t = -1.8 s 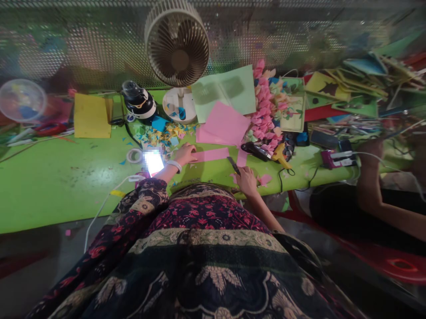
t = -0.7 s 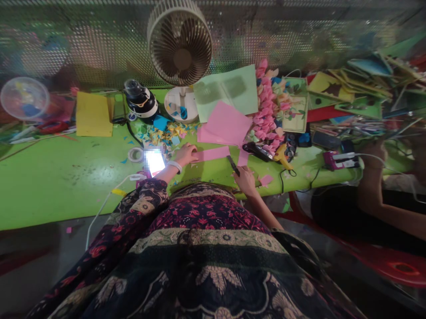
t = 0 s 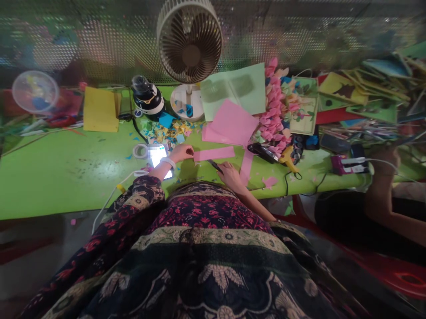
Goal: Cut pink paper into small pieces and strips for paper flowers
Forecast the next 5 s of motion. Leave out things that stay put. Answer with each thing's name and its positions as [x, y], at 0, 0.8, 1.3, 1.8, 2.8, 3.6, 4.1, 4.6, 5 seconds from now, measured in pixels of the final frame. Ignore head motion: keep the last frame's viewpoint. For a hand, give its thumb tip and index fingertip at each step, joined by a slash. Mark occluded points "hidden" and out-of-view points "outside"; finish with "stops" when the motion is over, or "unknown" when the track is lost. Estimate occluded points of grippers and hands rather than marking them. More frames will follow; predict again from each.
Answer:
black and yellow utility knife: [218, 168] [206, 173] [216, 177] stops
narrow pink paper strip: [216, 154] [215, 154] [216, 153] [216, 153] [257, 157] [250, 160] stops
pink paper sheet: [234, 122] [234, 122] [234, 122] [234, 122] [234, 122] [238, 124] [237, 127] [208, 157] [209, 152]
left hand: [193, 157]/[193, 155] [194, 157]/[196, 154] [201, 160]/[200, 155] [208, 154]/[205, 147] [251, 165]/[245, 165] [221, 128]/[217, 115] [225, 124]/[221, 117] [193, 159]/[190, 155] [196, 154]/[193, 152]
right hand: [219, 171]/[215, 167] [209, 176]/[204, 173] [216, 159]/[213, 150] [219, 161]/[221, 162] [264, 151]/[267, 141] [234, 147]/[229, 143] [234, 152]/[231, 143] [220, 167]/[213, 166] [214, 156]/[220, 159]

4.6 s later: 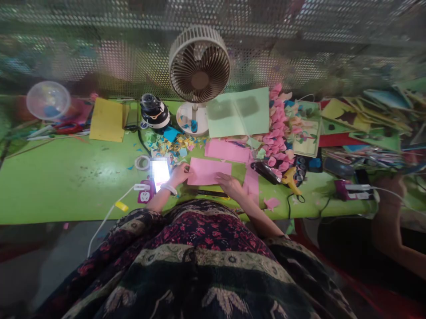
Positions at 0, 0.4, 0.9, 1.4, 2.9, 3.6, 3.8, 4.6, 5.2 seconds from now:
left hand: [194, 173]/[191, 168] [197, 169]/[195, 166] [195, 164]/[193, 157] [193, 169]/[191, 167] unknown
right hand: [221, 183]/[214, 181] [216, 171]/[221, 175] [222, 165]/[232, 173] [227, 173]/[231, 180] [226, 173]/[229, 180] [226, 173]/[230, 182] [226, 174]/[231, 182] [225, 181]/[226, 170] [210, 188]/[213, 174]

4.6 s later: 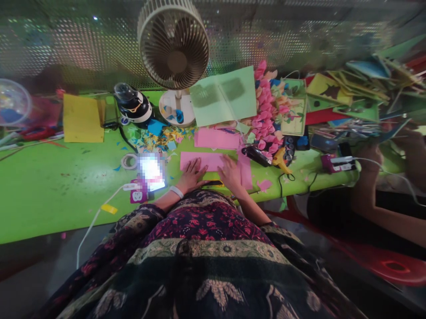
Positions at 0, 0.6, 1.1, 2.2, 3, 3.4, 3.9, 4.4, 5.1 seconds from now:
black and yellow utility knife: [211, 183] [211, 183] [211, 183] [211, 183] [211, 183] [211, 183] [211, 183] [208, 186] [235, 179]
left hand: [206, 181]/[207, 166] [206, 182]/[207, 166] [207, 183]/[206, 166] [206, 186]/[206, 167] [200, 185]/[198, 165] [196, 184]/[197, 166] [196, 183]/[195, 165] [190, 181]/[185, 163] [204, 186]/[205, 169]
right hand: [218, 169]/[218, 159] [204, 179]/[206, 164] [204, 169]/[205, 156] [200, 176]/[204, 162] [202, 179]/[206, 162] [193, 184]/[197, 166] [205, 183]/[211, 168] [211, 183]/[209, 173] [236, 179]/[232, 173]

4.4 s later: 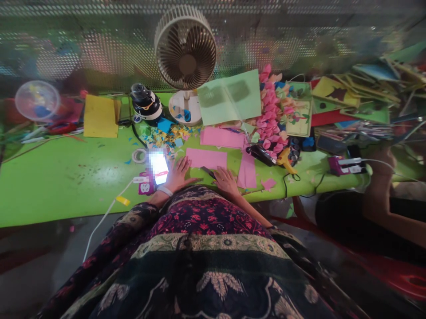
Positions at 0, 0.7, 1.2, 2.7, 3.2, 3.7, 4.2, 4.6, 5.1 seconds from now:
black and yellow utility knife: [213, 175] [238, 171] [237, 172] [236, 173] [235, 174] [232, 174] [230, 173] [231, 174] [226, 174]
left hand: [195, 178]/[191, 160] [208, 183]/[210, 167] [210, 178]/[209, 161] [211, 180]/[212, 163] [211, 180]/[213, 163] [212, 180]/[212, 163] [214, 180]/[214, 164] [209, 179]/[208, 161] [207, 179]/[206, 162]
right hand: [215, 181]/[214, 171] [240, 178]/[237, 173] [235, 176]/[228, 169] [236, 179]/[227, 170] [234, 179]/[227, 172] [229, 178]/[223, 171] [228, 177]/[223, 171] [228, 176]/[224, 171] [224, 177]/[220, 171]

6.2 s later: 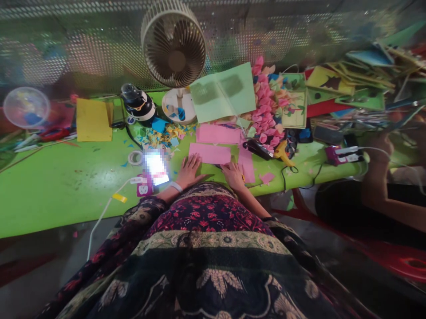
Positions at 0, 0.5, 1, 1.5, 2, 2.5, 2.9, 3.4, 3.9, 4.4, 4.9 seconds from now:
black and yellow utility knife: [222, 168] [218, 168] [214, 168] [219, 168] [238, 162] [232, 169] [214, 168] [211, 168] [211, 167] [207, 166] [205, 166]
right hand: [223, 171]/[218, 166] [220, 173]/[214, 166] [216, 173]/[212, 168] [223, 174]/[219, 168] [242, 167]/[240, 162] [234, 174]/[229, 166] [217, 173]/[213, 166] [216, 173]/[211, 166] [214, 173]/[209, 166] [211, 172]/[206, 166] [209, 171]/[205, 166]

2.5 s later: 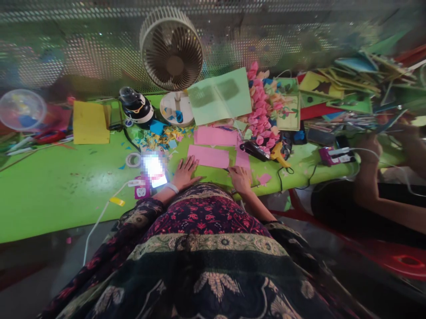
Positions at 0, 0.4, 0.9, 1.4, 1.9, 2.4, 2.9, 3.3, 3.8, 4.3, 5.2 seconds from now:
black and yellow utility knife: [230, 170] [212, 169] [209, 169] [208, 169] [205, 168] [203, 167] [200, 166] [198, 167] [206, 176] stops
right hand: [232, 175]/[227, 168] [215, 174]/[211, 168] [214, 175]/[209, 168] [212, 174]/[207, 168] [209, 174]/[204, 167] [207, 173]/[203, 167] [205, 172]/[200, 167] [201, 173]/[197, 168] [210, 164]/[211, 159] [224, 166]/[226, 169] [218, 163]/[215, 160]

